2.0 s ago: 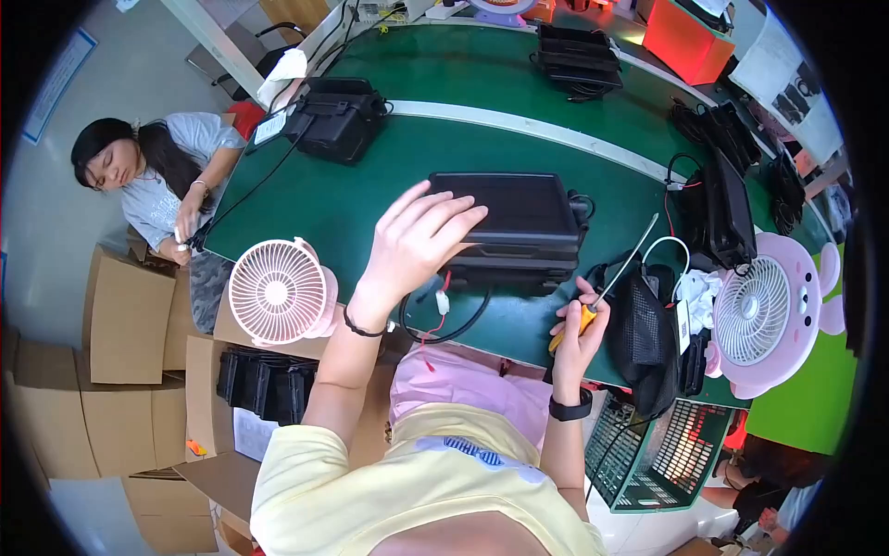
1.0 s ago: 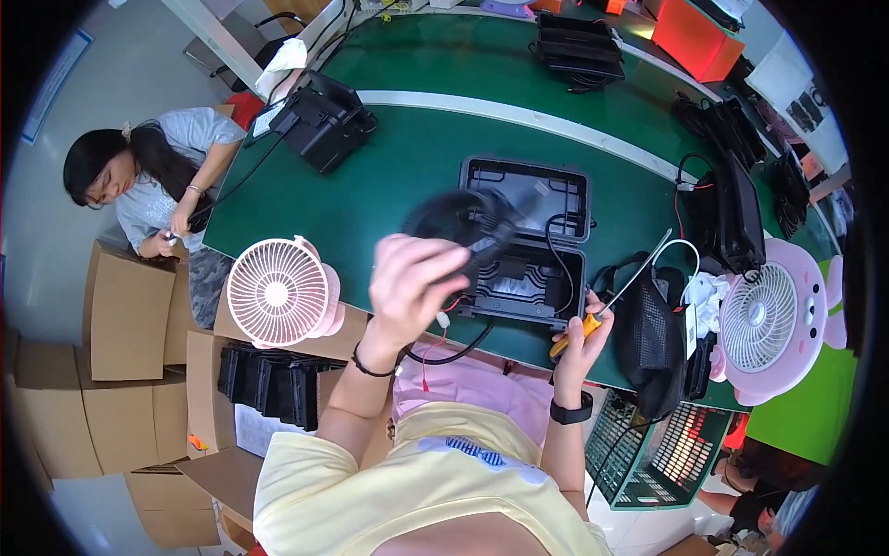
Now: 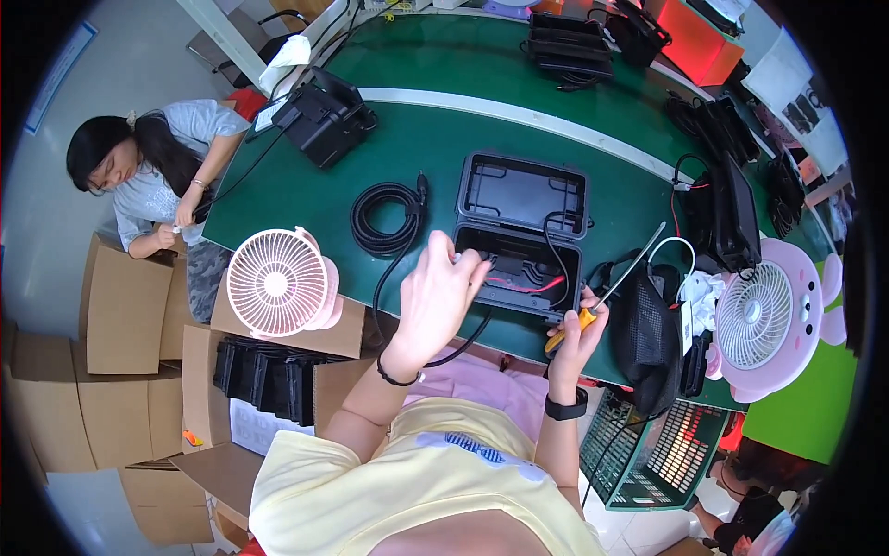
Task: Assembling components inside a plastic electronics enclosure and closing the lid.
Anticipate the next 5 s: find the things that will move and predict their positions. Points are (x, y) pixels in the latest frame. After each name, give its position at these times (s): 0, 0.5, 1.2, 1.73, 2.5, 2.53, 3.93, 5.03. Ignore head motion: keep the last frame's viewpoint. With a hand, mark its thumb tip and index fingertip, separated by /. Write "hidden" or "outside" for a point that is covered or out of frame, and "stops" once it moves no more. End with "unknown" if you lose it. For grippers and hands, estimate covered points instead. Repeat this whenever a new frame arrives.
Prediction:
yellow-handled screwdriver: (599, 303) (628, 268) (652, 279) (648, 278) (627, 276) (625, 277) (617, 297) (575, 257)
black hinged plastic enclosure: (520, 239) (520, 240) (533, 255) (532, 253) (531, 244) (532, 244) (533, 240) (540, 211)
left hand: (486, 270)/(478, 259) (511, 309)/(567, 293) (519, 333)/(544, 290) (496, 317)/(485, 270) (491, 276)/(455, 240) (491, 277)/(458, 242) (493, 268)/(475, 254) (512, 235)/(515, 192)
right hand: (568, 310)/(585, 299) (600, 265)/(612, 261) (597, 273)/(628, 279) (595, 271)/(625, 276) (589, 272)/(603, 281) (588, 273)/(602, 282) (579, 292)/(591, 294) (566, 278)/(573, 259)

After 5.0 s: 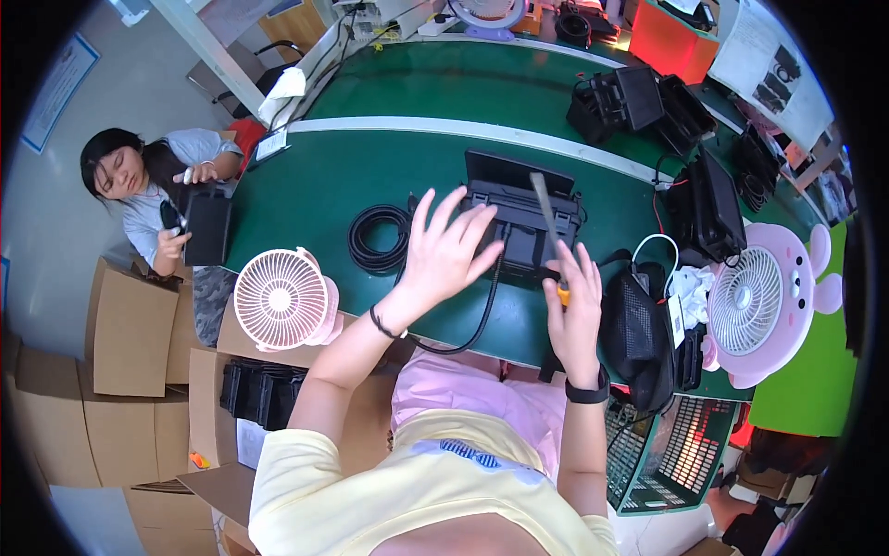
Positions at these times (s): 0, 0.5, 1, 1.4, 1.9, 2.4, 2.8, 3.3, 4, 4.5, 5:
yellow-handled screwdriver: (558, 260) (573, 288) (551, 274) (546, 280) (534, 297) (526, 296) (515, 302) (577, 330) (625, 339) (617, 299) (603, 311)
black hinged plastic enclosure: (522, 220) (516, 198) (508, 190) (504, 189) (504, 191) (501, 191) (492, 192) (495, 212) (506, 284) (408, 157) (369, 137)
left hand: (498, 244)/(497, 202) (536, 197)/(534, 170) (498, 160)/(495, 166) (492, 165)/(494, 166) (493, 172)/(493, 167) (486, 170)/(489, 165) (471, 176)/(476, 168) (458, 202)/(468, 190) (548, 365)/(562, 344) (447, 222)/(455, 193) (545, 132)/(539, 98)
right hand: (552, 281)/(556, 262) (568, 313)/(584, 288) (561, 308)/(562, 283) (555, 312)/(556, 287) (541, 329)/(544, 302) (529, 324)/(533, 298) (523, 326)/(524, 297) (557, 353)/(565, 336) (578, 323)/(604, 331) (580, 300)/(595, 301) (572, 310)/(580, 313)

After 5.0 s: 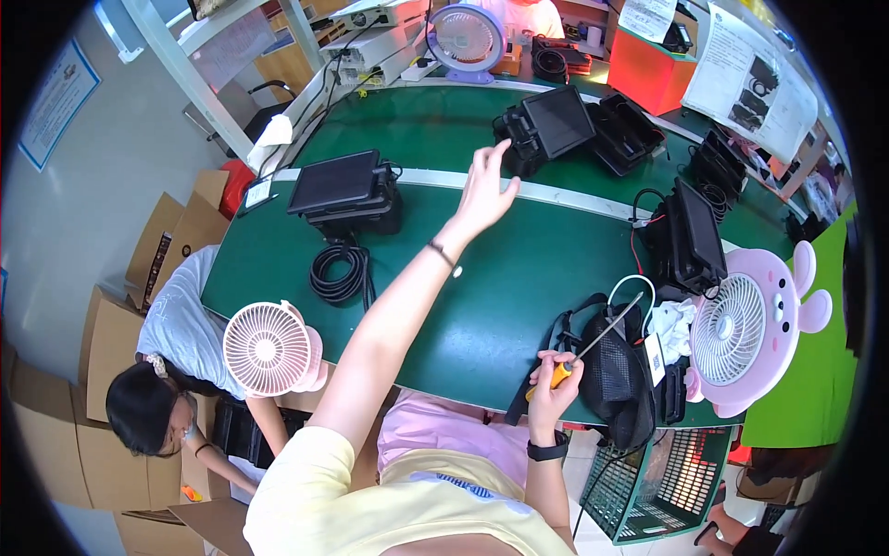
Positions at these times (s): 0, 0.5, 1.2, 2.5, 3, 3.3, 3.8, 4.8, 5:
yellow-handled screwdriver: (578, 356) (580, 355) (597, 356) (591, 359) (587, 358) (587, 354) (589, 353) (614, 304) (613, 307)
black hinged plastic enclosure: (543, 131) (549, 182) (514, 300) (498, 309) (498, 305) (498, 303) stops
coiled black cable: hidden hidden (524, 316) (396, 300) (387, 289) stops
left hand: (515, 183)/(509, 149) (525, 224)/(507, 220) (498, 272)/(488, 274) (375, 313)/(367, 283) (429, 371)/(453, 370) (433, 366)/(448, 362) (467, 341)/(475, 323) (491, 386)/(478, 337) (500, 379)/(503, 336)
right hand: (546, 357)/(554, 359) (548, 354)/(556, 357) (562, 350)/(573, 352) (547, 368)/(570, 366) (547, 363)/(571, 361) (547, 361)/(571, 358) (546, 361)/(571, 357) (573, 302)/(591, 308) (573, 301)/(590, 309)

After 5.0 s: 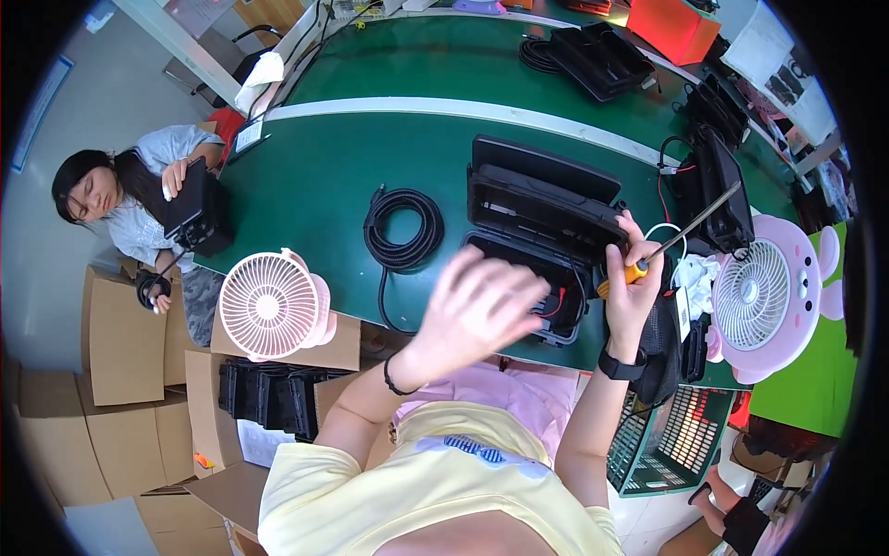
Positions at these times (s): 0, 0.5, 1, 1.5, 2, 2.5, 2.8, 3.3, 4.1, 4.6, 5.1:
yellow-handled screwdriver: (653, 257) (651, 270) (646, 268) (638, 262) (631, 279) (617, 266) (616, 263) (602, 281) (548, 247) (587, 255) (587, 282)
black hinged plastic enclosure: (539, 243) (536, 243) (531, 241) (533, 240) (520, 248) (517, 239) (519, 239) (520, 233) (518, 209) (519, 201) (500, 180)
left hand: (533, 329)/(539, 282) (567, 345)/(572, 296) (474, 320)/(479, 314) (485, 289)/(482, 253) (493, 298)/(475, 267) (485, 273)/(454, 260) (487, 269)/(460, 235) (483, 256)/(461, 241) (485, 224)/(476, 198) (506, 214)/(502, 171) (520, 169)/(513, 146)
right hand: (610, 247)/(630, 257) (607, 257)/(626, 270) (601, 256)/(623, 266) (597, 252)/(614, 262) (587, 274)/(606, 284) (573, 265)/(591, 274) (574, 261)/(591, 269) (578, 283)/(587, 285) (559, 260)/(558, 256) (570, 249)/(581, 246) (572, 302)/(591, 280)

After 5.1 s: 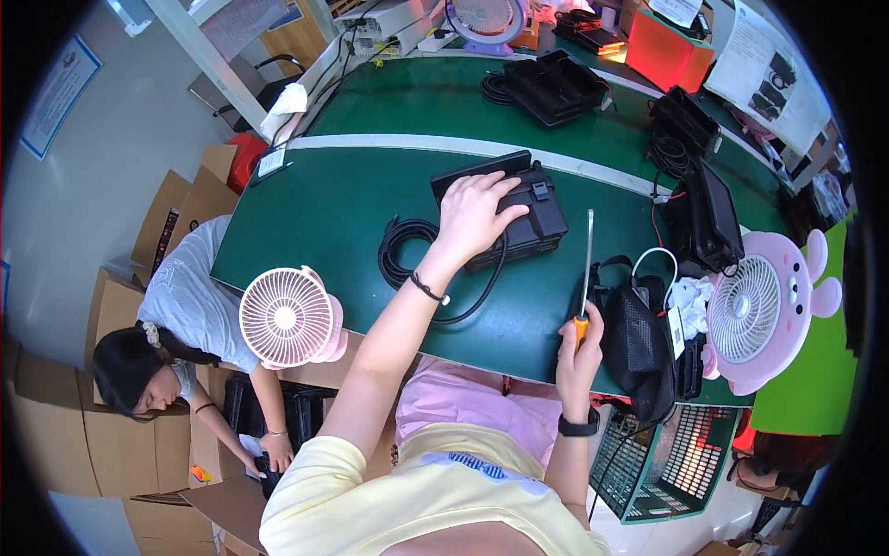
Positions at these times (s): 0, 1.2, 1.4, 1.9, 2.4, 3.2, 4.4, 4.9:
yellow-handled screwdriver: (583, 306) (538, 296) (528, 303) (519, 307) (623, 311) (606, 296) (600, 331) (587, 340)
black hinged plastic enclosure: (503, 211) (497, 209) (497, 209) (496, 208) (499, 257) (496, 287) (338, 176) (338, 176)
left hand: (521, 201)/(515, 181) (482, 186)/(486, 183) (481, 186)/(485, 183) (482, 188)/(487, 184) (481, 253)/(488, 246) (542, 342)/(576, 333) (547, 219)/(553, 191) (611, 128)/(592, 102)
right hand: (570, 324)/(587, 304) (543, 329)/(545, 303) (541, 338)/(541, 309) (524, 343)/(519, 312) (591, 342)/(586, 327) (565, 315)/(575, 314) (566, 349)/(562, 351) (555, 357)/(552, 358)

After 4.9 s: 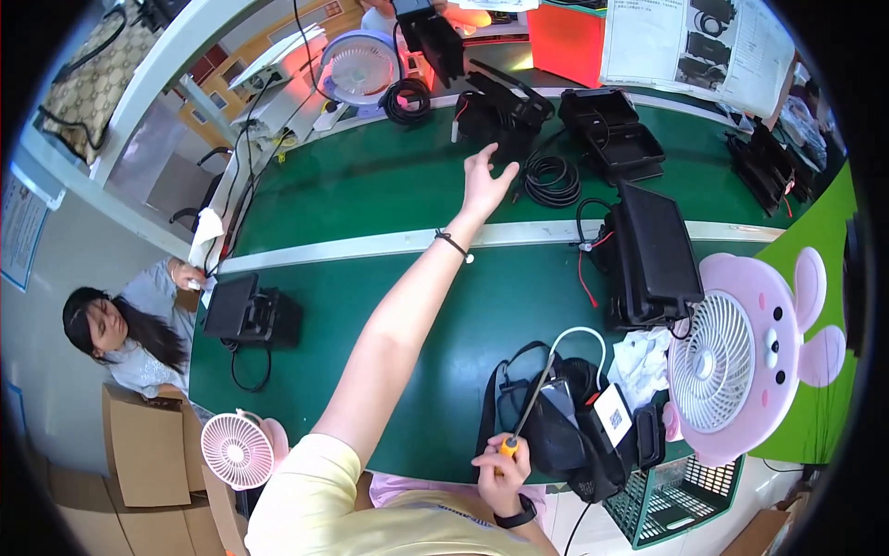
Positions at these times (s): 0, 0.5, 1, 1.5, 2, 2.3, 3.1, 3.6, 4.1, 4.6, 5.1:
yellow-handled screwdriver: (517, 431) (510, 434) (513, 426) (522, 415) (539, 416) (518, 362) (540, 396) (524, 370) (531, 358) (538, 394) (546, 317)
black hinged plastic enclosure: (503, 114) (534, 107) (494, 125) (358, 246) (285, 443) (352, 406) (391, 404) (368, 405) (387, 399) (391, 400) (380, 423)
coiled black cable: hidden hidden (482, 130) (392, 213) (422, 395) (422, 402) (321, 353) stops
left hand: (519, 168)/(493, 142) (523, 151)/(520, 109) (471, 163)/(468, 140) (410, 263)/(405, 242) (420, 430)/(398, 399) (417, 436)/(396, 402) (393, 459)/(412, 468) (388, 441)/(401, 437) (382, 399)/(374, 368) (466, 453)/(473, 409) (446, 451)/(491, 454)
right hand: (483, 453)/(475, 458) (477, 457)/(472, 460) (483, 449)/(477, 452) (499, 438)/(487, 444) (502, 433)/(502, 429) (491, 382)/(493, 361) (510, 421)/(509, 414) (502, 396)/(494, 389) (510, 389)/(506, 383) (505, 421)/(504, 418) (511, 340)/(521, 317)

